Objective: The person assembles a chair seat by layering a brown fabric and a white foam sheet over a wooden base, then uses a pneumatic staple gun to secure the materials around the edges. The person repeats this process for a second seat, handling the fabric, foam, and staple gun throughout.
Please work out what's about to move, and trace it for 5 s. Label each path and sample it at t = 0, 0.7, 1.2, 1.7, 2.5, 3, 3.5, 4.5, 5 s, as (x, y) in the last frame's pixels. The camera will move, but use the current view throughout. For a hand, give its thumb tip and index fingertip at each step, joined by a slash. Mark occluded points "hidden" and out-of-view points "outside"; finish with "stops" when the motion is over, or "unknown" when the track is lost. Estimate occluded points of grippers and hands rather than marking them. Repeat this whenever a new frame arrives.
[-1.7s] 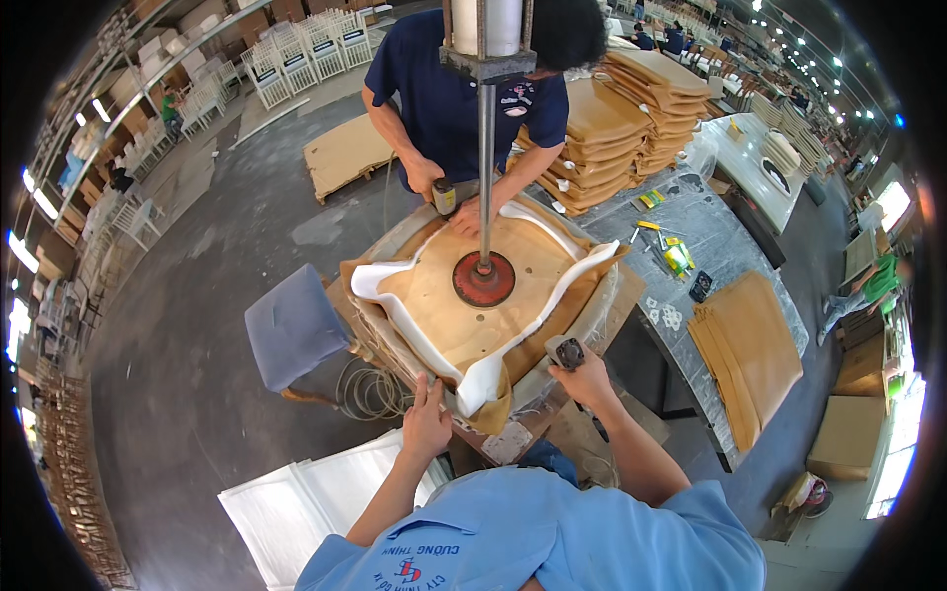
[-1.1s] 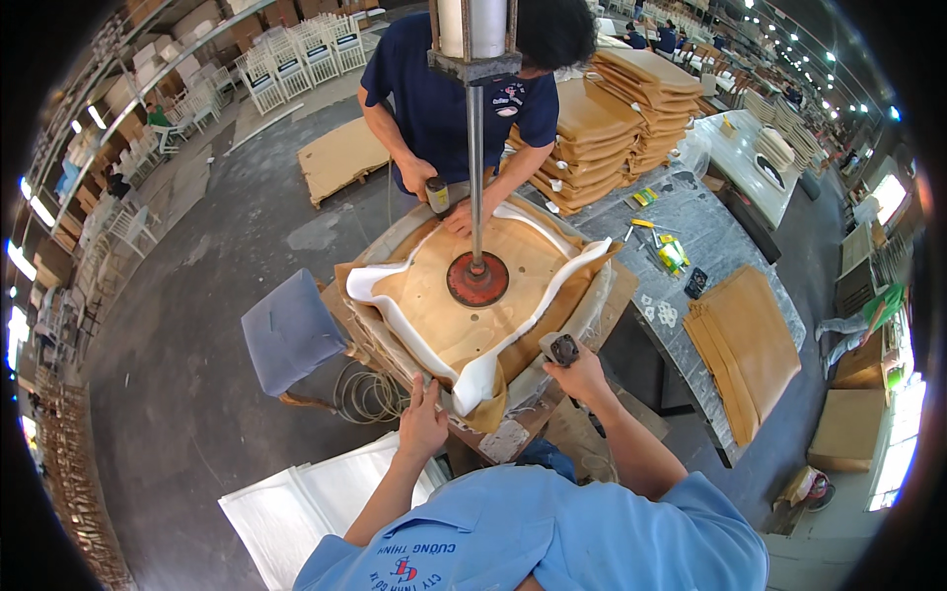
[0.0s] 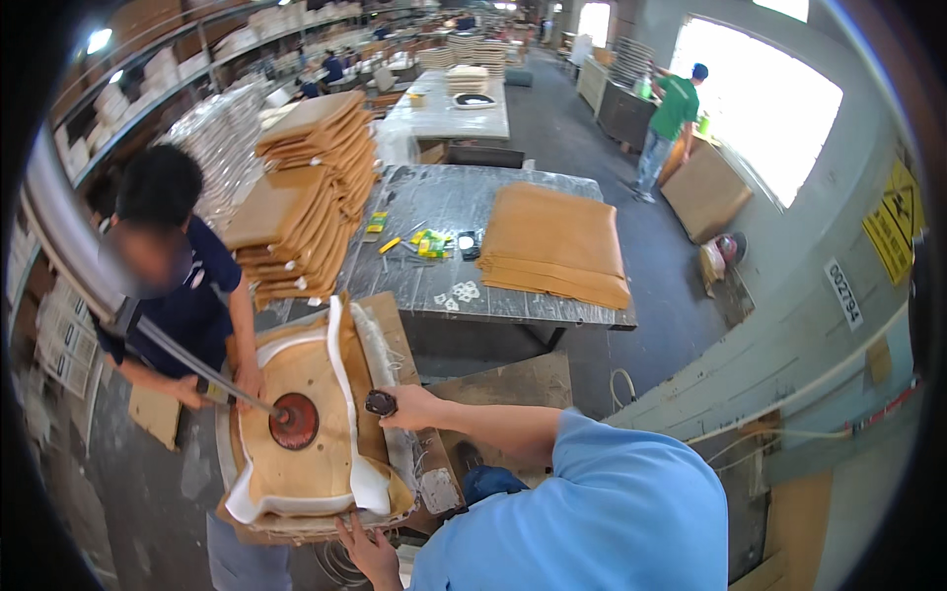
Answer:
gray pneumatic staple gun: (383, 403) (440, 434) (467, 428) (427, 389) (411, 380) (386, 379) (385, 380) (389, 373) (381, 423)
square padded seat mold: (326, 424) (329, 434) (324, 439) (318, 437) (327, 441) (326, 440) (327, 438) (318, 441) (319, 441)
left hand: (380, 528)/(353, 509) (349, 536)/(329, 518) (394, 507)/(382, 488) (400, 458)/(386, 445) (388, 411)/(388, 418) (385, 406)/(385, 413) (385, 403)/(386, 411) (384, 452)/(385, 458) (377, 448)/(378, 455)
right hand: (381, 424)/(375, 396) (438, 461)/(420, 429) (457, 454)/(450, 434) (418, 409)/(424, 403) (408, 401)/(411, 397) (385, 396)/(392, 393) (383, 398)/(389, 392) (381, 395)/(389, 387) (379, 443)/(383, 439)

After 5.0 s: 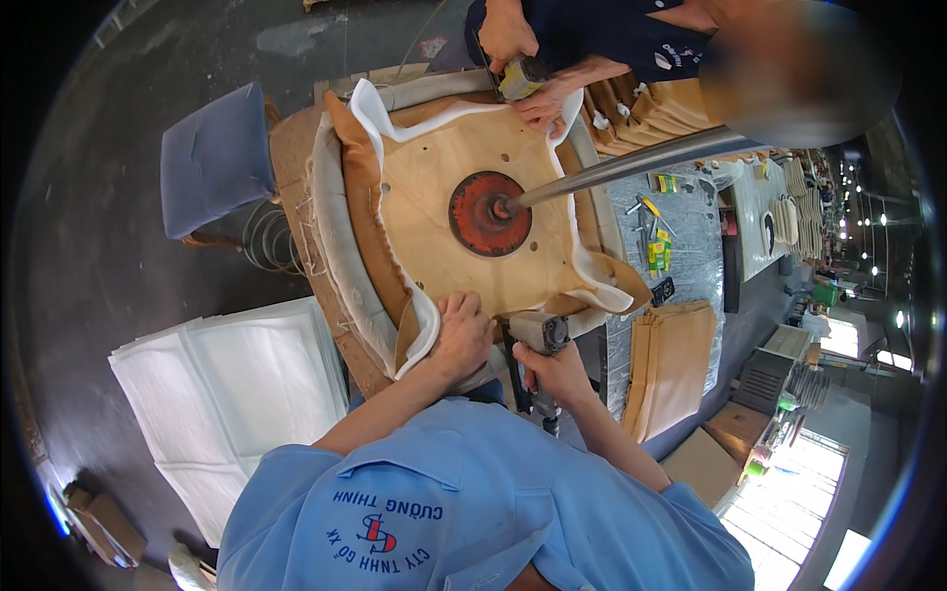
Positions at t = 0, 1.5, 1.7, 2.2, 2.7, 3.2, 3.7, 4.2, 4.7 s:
gray pneumatic staple gun: (539, 340) (588, 314) (586, 309) (578, 309) (575, 314) (568, 316) (558, 317) (549, 320) (542, 322)
left hand: (494, 325)/(486, 328) (549, 302)/(544, 300) (548, 302)/(544, 298) (542, 304)/(539, 297) (537, 309)/(529, 300) (528, 311)/(523, 300) (516, 311)/(512, 300) (511, 304)/(510, 303) (501, 315)/(498, 281)
right hand: (516, 347)/(517, 342) (568, 319)/(572, 322) (565, 315)/(572, 319) (560, 321)/(567, 321) (553, 322)/(559, 319) (547, 327)/(552, 325) (539, 329)/(543, 325) (530, 332)/(538, 332) (522, 335)/(530, 334)

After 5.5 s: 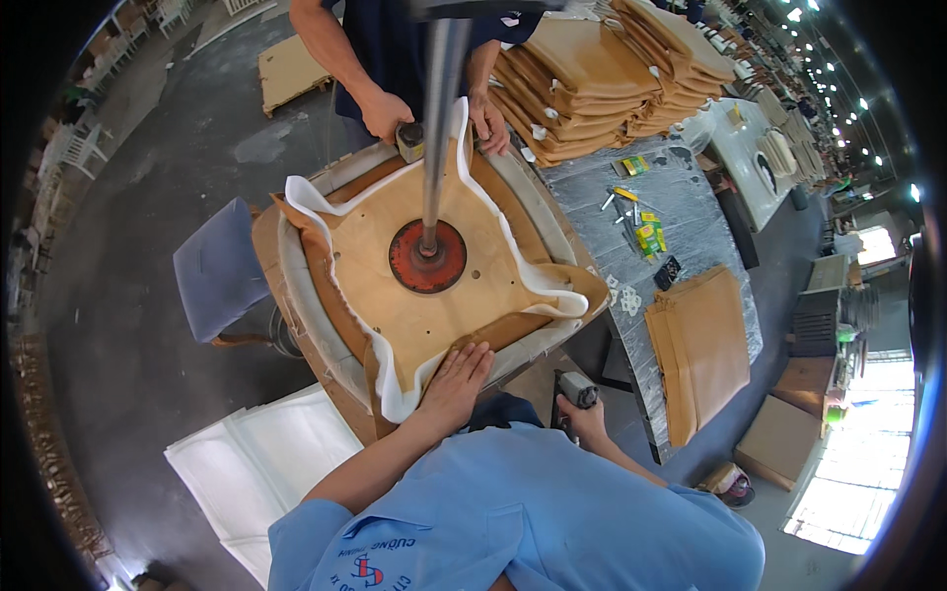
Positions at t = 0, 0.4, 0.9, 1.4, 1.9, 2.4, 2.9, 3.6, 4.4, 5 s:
gray pneumatic staple gun: (574, 393) (626, 373) (620, 376) (647, 389) (698, 344) (685, 289) (661, 274) (639, 277) (647, 281) (632, 286)
wooden seat with white foam and brown cover: (429, 272) (411, 269) (402, 267) (389, 269) (386, 268) (596, 44) stops
square padded seat mold: (431, 285) (440, 280) (441, 277) (457, 278) (502, 271) (522, 250) stops
left hand: (476, 390)/(488, 353) (470, 386)/(469, 345) (462, 391)/(464, 355) (478, 392)/(489, 367) (546, 357)/(554, 347) (647, 292)/(652, 310) (647, 296)/(642, 291) (630, 298)/(619, 284) (631, 286)/(622, 293) (615, 301)/(600, 288)
right hand: (556, 396)/(565, 389) (605, 370)/(611, 370) (599, 376)/(602, 376) (628, 380)/(629, 383) (683, 343)/(677, 344) (682, 279)/(661, 285) (620, 259)/(615, 269) (622, 282)/(621, 281) (638, 286)/(624, 292) (621, 284)/(617, 295)

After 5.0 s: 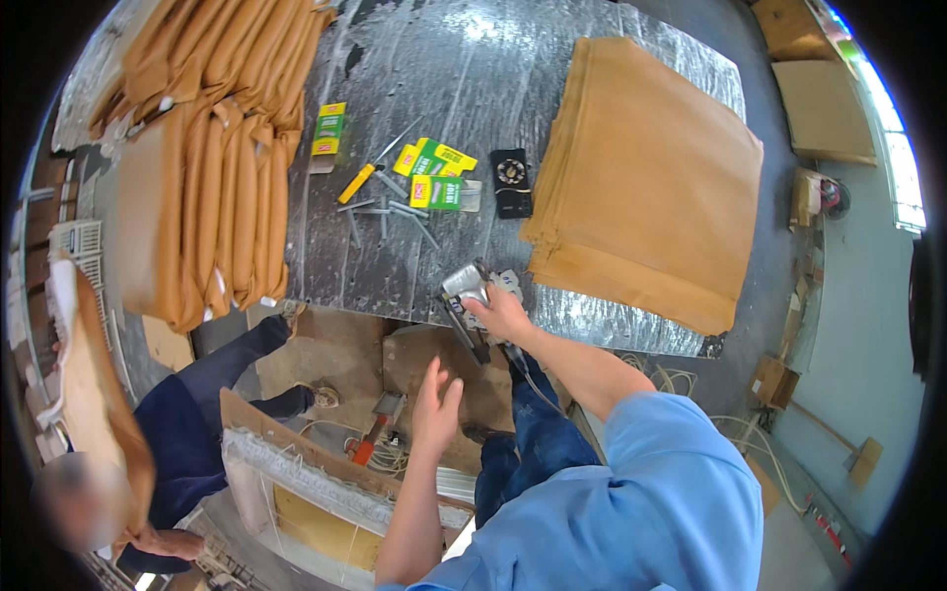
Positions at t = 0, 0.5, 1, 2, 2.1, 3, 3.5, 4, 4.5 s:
gray pneumatic staple gun: (469, 300) (490, 277) (482, 287) stops
square padded seat mold: (329, 520) (329, 520) (329, 520) (335, 589) (334, 588) outside stops
brown fabric sheet: (651, 180) (651, 180) (650, 168) (750, 126) (717, 150) (293, 522) (272, 532) outside outside
left hand: (456, 380)/(436, 360) (421, 490)/(410, 475) (434, 490)/(426, 478) (432, 544)/(401, 548) (431, 544)/(399, 547) (386, 553)/(390, 528) (313, 583)/(305, 573) outside outside
right hand: (460, 302)/(478, 296) (510, 272)/(516, 257) (571, 228)/(568, 223) unknown

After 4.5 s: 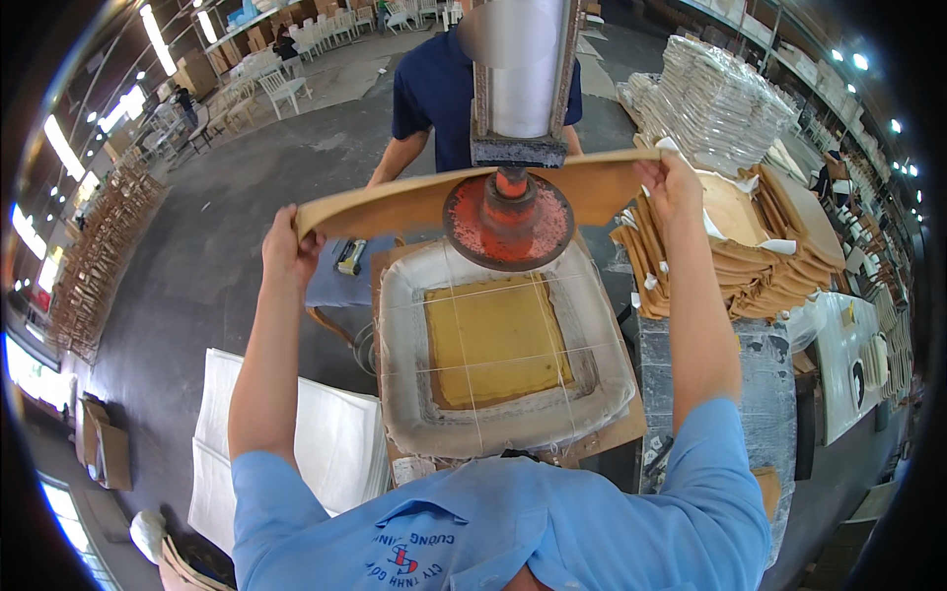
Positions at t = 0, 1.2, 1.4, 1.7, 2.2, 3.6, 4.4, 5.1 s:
brown fabric sheet: (473, 195) (497, 351) (498, 358) (498, 358) (494, 358) (466, 357) (466, 362) (480, 350)
left hand: (288, 205)/(297, 211) (378, 445)/(385, 443) (375, 444)/(383, 441) (373, 444)/(382, 439) (382, 450)/(388, 442) (477, 470)/(482, 446) (483, 469)/(492, 445) (495, 458)/(494, 433)
right hand: (659, 153)/(654, 150) (631, 422)/(629, 417) (631, 419)/(629, 416) (627, 423)/(626, 418) (628, 373)/(627, 374) (520, 291)/(520, 266) (487, 245)/(488, 225) (481, 276)/(469, 249)

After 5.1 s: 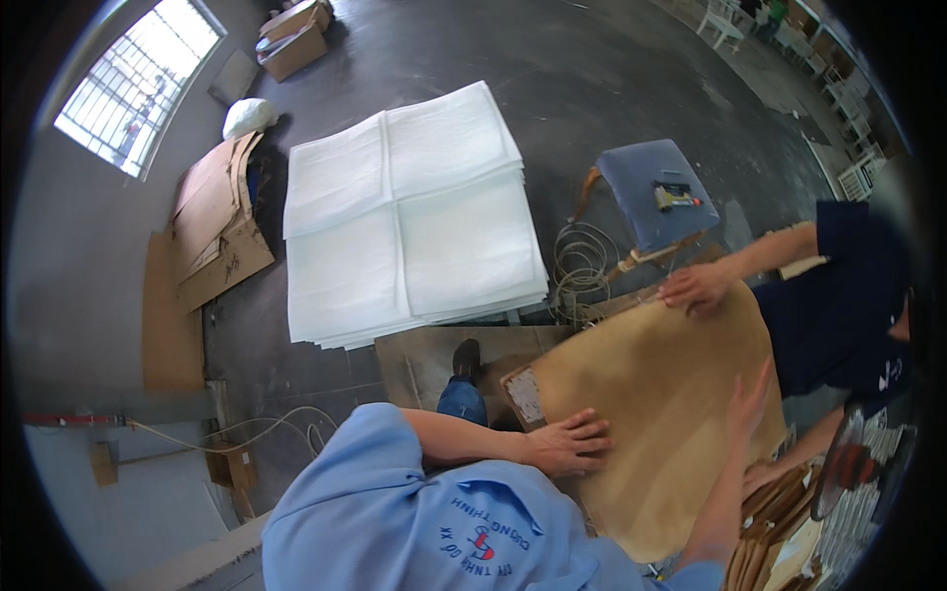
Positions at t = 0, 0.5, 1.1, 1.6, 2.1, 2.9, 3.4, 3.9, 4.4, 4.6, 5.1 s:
wooden seat base with white foam sheet: (337, 174) (337, 174) (337, 174) (354, 165) (390, 196) (344, 157) (388, 95) (451, 206) (638, 268) (657, 323) (709, 370)
left hand: (579, 472)/(608, 465) (457, 316)/(466, 294) (378, 218)/(372, 192) (347, 178)/(345, 173) (415, 238)/(407, 207) (309, 143)/(309, 126) (202, 58)/(201, 37) outside (755, 75)/(796, 50) (445, 372)/(480, 382) (595, 289)/(624, 310)
right hand: (744, 385)/(767, 365) (585, 468)/(599, 470) (619, 461)/(615, 482) (620, 459)/(610, 479) (621, 471)/(609, 490) (620, 491)/(603, 500) (604, 194)/(600, 181) (589, 360)/(570, 319) (561, 414)/(597, 357) (629, 432)/(652, 389) (695, 531)/(709, 483)

